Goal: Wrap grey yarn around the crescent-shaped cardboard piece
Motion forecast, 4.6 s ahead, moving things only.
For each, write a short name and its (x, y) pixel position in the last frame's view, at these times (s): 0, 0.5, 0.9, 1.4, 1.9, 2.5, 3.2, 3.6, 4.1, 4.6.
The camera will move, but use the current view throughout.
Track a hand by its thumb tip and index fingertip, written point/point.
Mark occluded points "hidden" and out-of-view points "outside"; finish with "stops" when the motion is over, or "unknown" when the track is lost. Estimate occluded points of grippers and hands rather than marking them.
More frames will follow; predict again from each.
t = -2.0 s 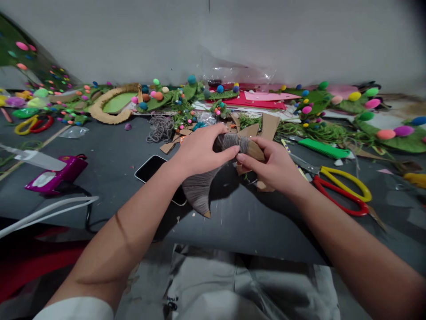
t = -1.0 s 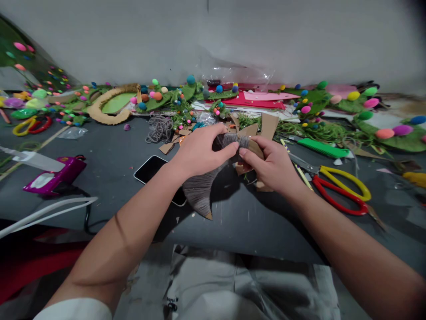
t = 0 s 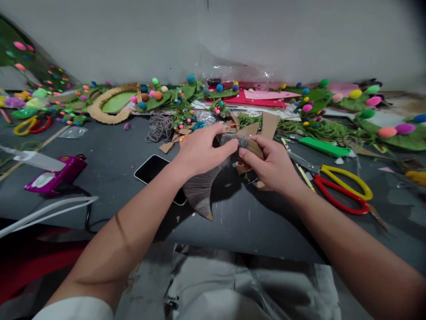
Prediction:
yarn-wrapped cardboard crescent: (210, 172) (210, 172) (210, 173) (210, 173) (219, 147) (232, 136) (224, 145) (223, 145) (213, 170) (216, 167)
left hand: (236, 143)/(222, 146) (234, 143)/(222, 146) (236, 143)/(224, 145) (236, 144)/(223, 145) (175, 98)/(177, 105) (164, 103)/(163, 112) (143, 101)/(141, 107) (158, 103)/(155, 109) (241, 146)/(241, 148) (235, 146)/(233, 150)
right hand: (239, 152)/(239, 150) (239, 152)/(240, 151) (240, 152)/(240, 151) (240, 152)/(240, 151) (253, 141)/(255, 146) (268, 133)/(270, 137) (258, 138)/(259, 141) (257, 139)/(259, 144) (249, 144)/(249, 145) (248, 147)/(247, 145)

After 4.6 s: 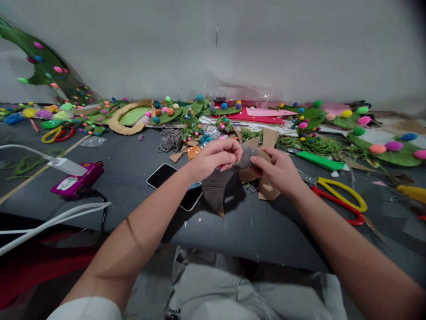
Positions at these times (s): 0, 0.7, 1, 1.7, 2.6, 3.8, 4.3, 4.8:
yarn-wrapped cardboard crescent: (222, 176) (224, 164) (223, 164) (221, 165) (225, 167) (224, 175) stops
tangled bundle of grey yarn: (171, 140) (171, 140) (171, 140) (171, 140) (175, 137) (179, 144) stops
left hand: (240, 158)/(238, 162) (225, 134)/(223, 145) (234, 139)/(228, 147) (219, 138)/(215, 141) (175, 130)/(172, 133) (237, 162)/(237, 154) stops

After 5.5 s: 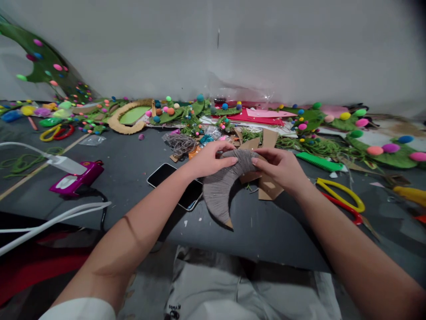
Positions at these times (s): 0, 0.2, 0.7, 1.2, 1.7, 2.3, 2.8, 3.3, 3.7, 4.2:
tangled bundle of grey yarn: (180, 144) (180, 144) (180, 144) (180, 144) (180, 144) (180, 144) (185, 143) (224, 150) (222, 145) (202, 132)
left hand: (238, 160)/(237, 154) (239, 161)/(237, 154) (238, 160)/(238, 153) (239, 161)/(238, 153) (239, 162)/(239, 154) (235, 162)/(236, 158) (187, 150)/(182, 141) (225, 155)/(227, 153) (218, 146)/(227, 135) (199, 129)/(200, 125)
right hand: (251, 162)/(251, 154) (251, 161)/(251, 153) (254, 155)/(250, 155) (255, 152)/(252, 159) (252, 155)/(251, 157) (274, 142)/(276, 155) (268, 147)/(269, 155) (234, 167)/(235, 163) (252, 146)/(251, 153) (307, 123)/(303, 139)

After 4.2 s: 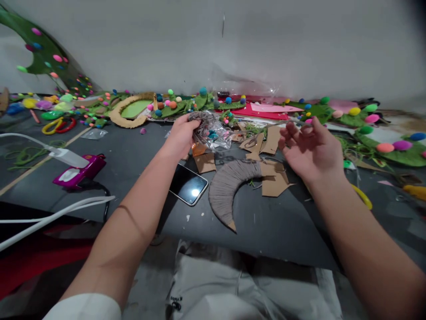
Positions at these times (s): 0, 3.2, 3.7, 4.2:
tangled bundle of grey yarn: (205, 125) (174, 119) (166, 119) (159, 120)
left hand: (201, 123)/(203, 118) (172, 115)/(171, 113) unknown
right hand: (316, 117)/(311, 134) (296, 155)/(302, 151) (370, 119)/(381, 129) (302, 168)/(308, 160)

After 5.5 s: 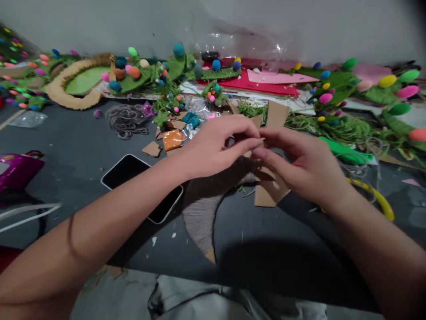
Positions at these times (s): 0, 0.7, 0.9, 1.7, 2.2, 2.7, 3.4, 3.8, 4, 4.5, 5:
yarn-wrapped cardboard crescent: (212, 187) (210, 198) (210, 200) (211, 214) (213, 209) (215, 209) (207, 183) (198, 214) (201, 221) (207, 219) (209, 217)
left hand: (256, 143)/(253, 151) (251, 166)/(239, 159) (250, 167)/(239, 161) (254, 174)/(249, 169) (262, 166)/(247, 175) (260, 171)/(247, 174) (236, 138)/(223, 150) (247, 177)/(238, 181) (255, 197)/(245, 197) (254, 198)/(251, 198) (262, 198)/(252, 193)
right hand: (259, 154)/(249, 141) (264, 157)/(258, 159) (261, 157)/(259, 158) (262, 156)/(261, 155) (261, 161)/(259, 158) (259, 159)/(259, 162) (251, 179)/(242, 178) (254, 190)/(251, 189) (255, 193)/(254, 194) (255, 186)/(257, 187) (257, 179)/(262, 180)

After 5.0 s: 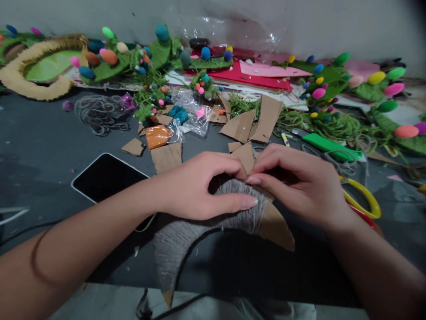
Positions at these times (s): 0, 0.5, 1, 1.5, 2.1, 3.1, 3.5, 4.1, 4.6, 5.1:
yarn-wrapped cardboard crescent: (196, 224) (203, 186) (189, 209) (194, 220) (203, 184) (196, 209) (202, 183) (190, 227) (198, 214) (196, 178)
left hand: (255, 202)/(243, 195) (239, 147)/(228, 152) (233, 177)/(224, 178) (243, 198)/(239, 195) (234, 144)/(231, 146) (243, 181)/(242, 181) (233, 146)/(229, 146) (241, 205)/(242, 202) (245, 187)/(246, 185) (230, 144)/(224, 148)
right hand: (249, 181)/(254, 182) (245, 178)/(239, 183) (250, 194)/(249, 195) (251, 186)/(245, 185) (245, 179)/(238, 182) (252, 182)/(246, 183) (242, 191)/(234, 190) (257, 188)/(250, 189) (248, 188)/(244, 190) (244, 187)/(235, 184)

